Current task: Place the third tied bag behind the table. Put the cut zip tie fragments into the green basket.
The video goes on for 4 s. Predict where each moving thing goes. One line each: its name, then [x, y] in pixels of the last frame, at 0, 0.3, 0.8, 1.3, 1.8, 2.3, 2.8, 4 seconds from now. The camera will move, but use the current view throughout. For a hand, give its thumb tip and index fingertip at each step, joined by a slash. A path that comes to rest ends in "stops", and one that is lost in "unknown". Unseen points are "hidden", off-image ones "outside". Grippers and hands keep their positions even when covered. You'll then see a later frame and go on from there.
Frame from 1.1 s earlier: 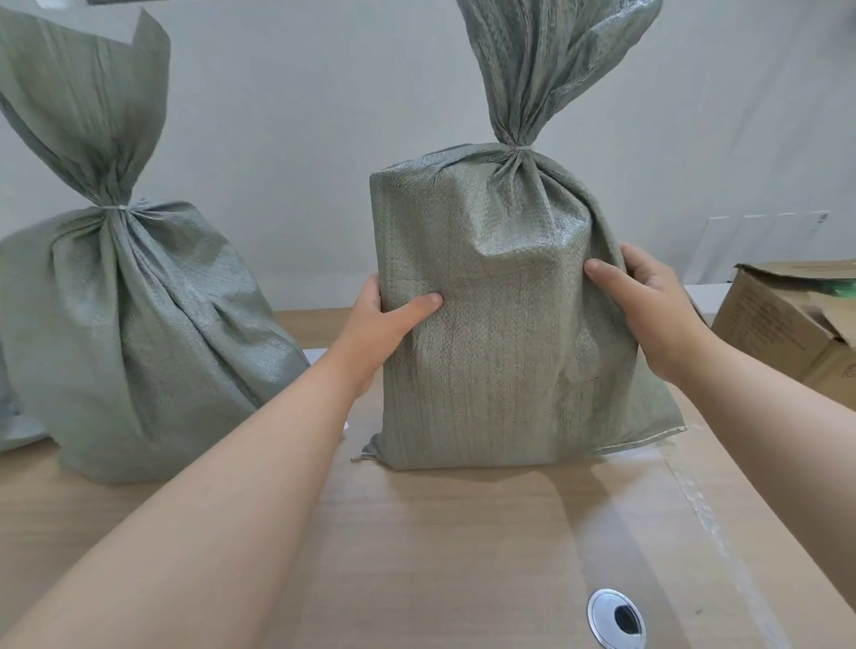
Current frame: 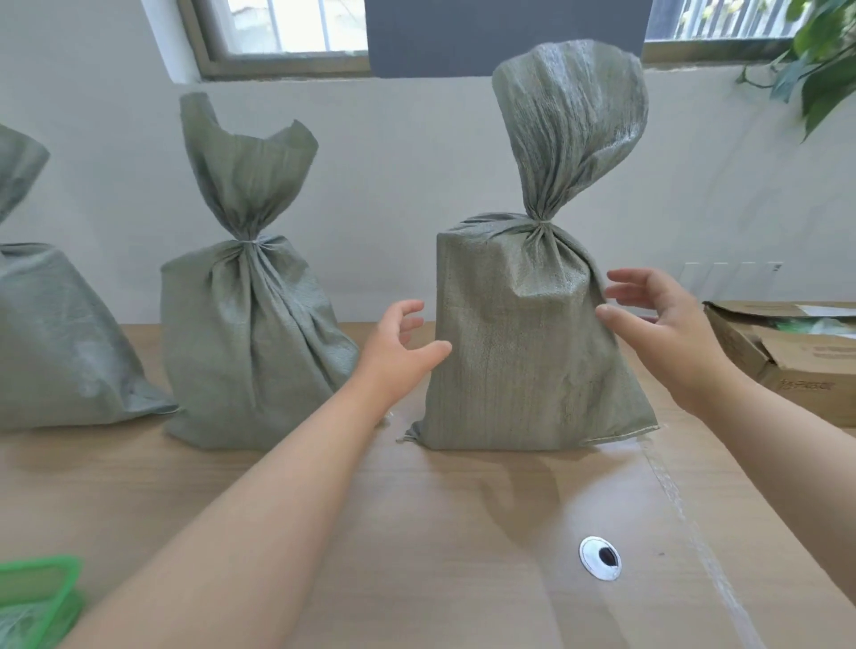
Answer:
left hand: [446, 341]/[424, 302] [343, 424]/[337, 366] outside unknown
right hand: [601, 308]/[604, 275] [490, 379]/[491, 343] outside unknown

